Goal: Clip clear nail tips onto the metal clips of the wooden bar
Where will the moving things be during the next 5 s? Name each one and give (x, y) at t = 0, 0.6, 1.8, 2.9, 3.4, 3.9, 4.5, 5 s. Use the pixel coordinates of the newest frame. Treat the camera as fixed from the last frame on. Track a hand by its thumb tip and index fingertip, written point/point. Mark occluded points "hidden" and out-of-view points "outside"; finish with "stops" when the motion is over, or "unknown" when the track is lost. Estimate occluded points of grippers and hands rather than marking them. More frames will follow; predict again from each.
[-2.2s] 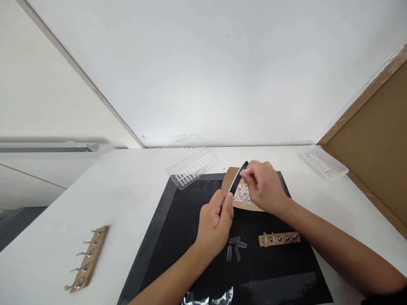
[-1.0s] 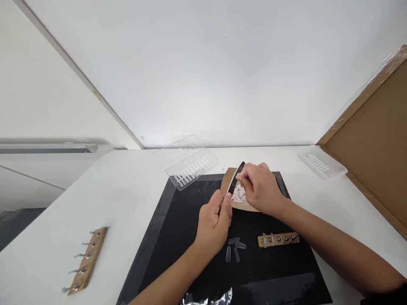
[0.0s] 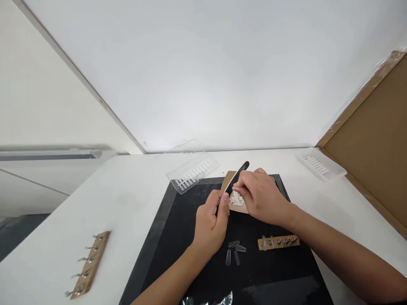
black nail file: (233, 181) (208, 188) (207, 201) stops
clear nail tip: (233, 187) (258, 203) (255, 225) (260, 227) (283, 235) (283, 237) stops
left hand: (226, 195)/(225, 208) (205, 194)/(201, 205) (256, 226)/(258, 224) (255, 226)/(253, 220) (249, 225)/(255, 232) (252, 233)/(256, 239) (249, 231)/(253, 235) (249, 231)/(253, 234)
right hand: (238, 185)/(242, 194) (262, 202)/(270, 211) (256, 228)/(264, 245) (257, 236)/(261, 224) (282, 250)/(283, 232) (282, 255)/(283, 236) (282, 256)/(281, 236) (282, 258)/(280, 235)

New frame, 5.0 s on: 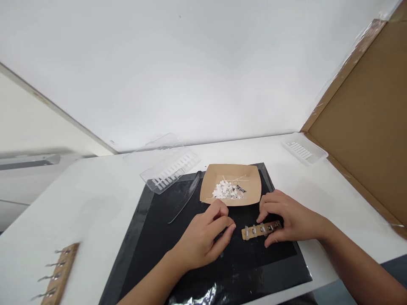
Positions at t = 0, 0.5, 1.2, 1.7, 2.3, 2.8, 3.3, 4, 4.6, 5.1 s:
black nail file: (187, 199) (187, 199) (187, 199) (187, 199) (187, 199) (187, 199) (187, 199) (189, 189) (191, 191) (191, 177)
clear nail tip: hidden hidden hidden hidden (225, 243) (228, 213) (222, 207) (224, 170) (232, 157) (228, 173)
left hand: (229, 225)/(233, 228) (229, 226)/(233, 229) (229, 225)/(231, 229) (230, 233)/(229, 231) (225, 246)/(226, 245) (226, 216)/(229, 217) (220, 208)/(222, 210) (189, 188)/(187, 190) (188, 198)/(181, 204) (183, 187)/(183, 187)
right hand: (264, 248)/(262, 225) (262, 243)/(268, 235) (261, 238)/(267, 234) (260, 235)/(269, 234) (263, 247)/(262, 229) (261, 218)/(262, 219) (219, 214)/(224, 207) (223, 170)/(229, 176) (233, 159)/(234, 162) (231, 171)/(238, 180)

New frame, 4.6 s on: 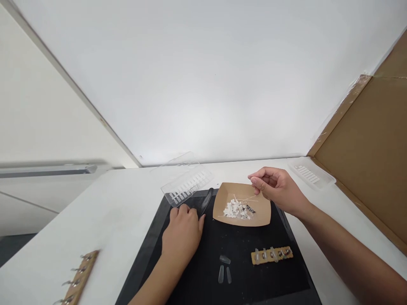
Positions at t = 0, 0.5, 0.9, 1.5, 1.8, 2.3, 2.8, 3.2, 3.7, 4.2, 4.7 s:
black nail file: (203, 207) (205, 193) (228, 196) (228, 199) (229, 200) (229, 201) (229, 201) (229, 198) (228, 200) (220, 195) (225, 197)
clear nail tip: (249, 178) (243, 192) (238, 195) (235, 191) (233, 198) (232, 199) (231, 202) (236, 189) (234, 194) (239, 188) (238, 186)
left hand: (202, 214)/(194, 220) (199, 203)/(198, 202) (224, 204)/(226, 200) (229, 206)/(233, 203) (229, 206)/(233, 204) (229, 206)/(233, 204) (228, 207)/(233, 204) (228, 207)/(233, 204) (226, 208)/(231, 205) (218, 207)/(215, 194) (222, 209)/(224, 194)
right hand: (250, 179)/(250, 182) (246, 190)/(252, 199) (242, 194)/(248, 202) (239, 194)/(243, 201) (237, 195)/(240, 203) (237, 194)/(240, 201) (237, 194)/(240, 202) (238, 191)/(242, 199) (238, 194)/(241, 201) (240, 187)/(246, 194) (240, 188)/(245, 193)

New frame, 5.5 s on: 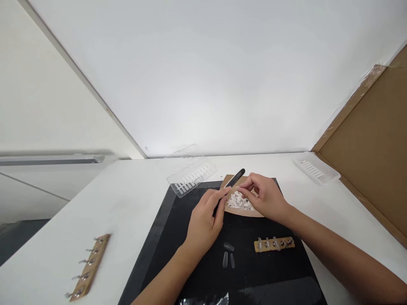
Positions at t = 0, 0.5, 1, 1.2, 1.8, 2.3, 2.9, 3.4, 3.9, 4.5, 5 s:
black nail file: (228, 186) (229, 192) (232, 193) (232, 194) (232, 192) (231, 193) (209, 189) (208, 197) (207, 207) stops
clear nail tip: (237, 188) (238, 188) (240, 186) (238, 191) (236, 191) (235, 192) (245, 180) (247, 184) (249, 219) (254, 224) (252, 224)
left hand: (224, 199)/(227, 185) (226, 201)/(229, 190) (230, 199)/(230, 196) (230, 199)/(231, 198) (230, 198)/(230, 198) (229, 198)/(229, 198) (209, 192)/(206, 188) (211, 194)/(209, 197) (248, 222)/(254, 222) (254, 226)/(256, 227) (254, 227)/(254, 232)
right hand: (239, 188)/(243, 192) (238, 190)/(242, 192) (241, 186)/(243, 191) (241, 189)/(242, 194) (238, 190)/(241, 195) (238, 189)/(240, 194) (244, 180)/(249, 185) (250, 186)/(255, 191) (262, 228)/(261, 234) (255, 230)/(265, 242) (252, 229)/(254, 222)

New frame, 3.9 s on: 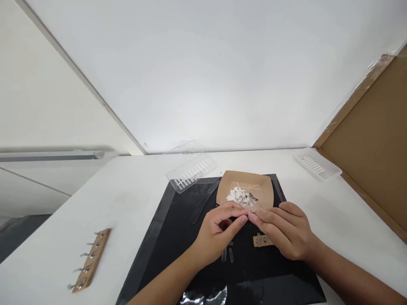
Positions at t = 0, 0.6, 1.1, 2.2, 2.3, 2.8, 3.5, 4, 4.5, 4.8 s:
clear nail tip: (247, 214) (253, 220) (251, 219) (285, 233) (285, 233) (284, 233) stops
left hand: (246, 217)/(253, 217) (252, 222)/(255, 223) (253, 222)/(253, 228) (246, 228)/(260, 221) (246, 228)/(259, 220) (246, 228)/(256, 218) stops
right hand: (260, 223)/(259, 229) (254, 225)/(263, 238) (250, 225)/(253, 217) (285, 252)/(283, 232) (285, 251)/(284, 232) (284, 248)/(282, 232) (283, 250)/(283, 235) (283, 254)/(279, 231) (284, 249)/(282, 237) (283, 247)/(289, 243)

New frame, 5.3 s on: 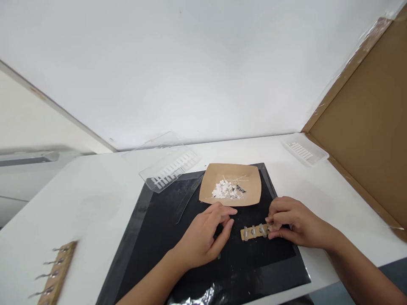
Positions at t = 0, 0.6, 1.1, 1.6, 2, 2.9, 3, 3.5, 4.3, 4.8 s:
clear nail tip: hidden hidden hidden (209, 257) (209, 249) (216, 210) (214, 212) hidden hidden hidden
left hand: (229, 222)/(238, 214) (229, 224)/(237, 217) (229, 224)/(238, 218) (223, 244)/(220, 232) (212, 263)/(216, 246) (221, 214)/(214, 218) (220, 216)/(214, 219) (215, 226)/(200, 239) (217, 264)/(222, 261) (212, 261)/(216, 265)
right hand: (268, 235)/(277, 235) (271, 230)/(268, 215) (268, 227)/(267, 225) (270, 216)/(268, 216) (270, 217)/(268, 216) (267, 217)/(266, 217) (264, 221)/(263, 220) (264, 224)/(261, 217) (264, 222)/(262, 218) (265, 220)/(263, 218)

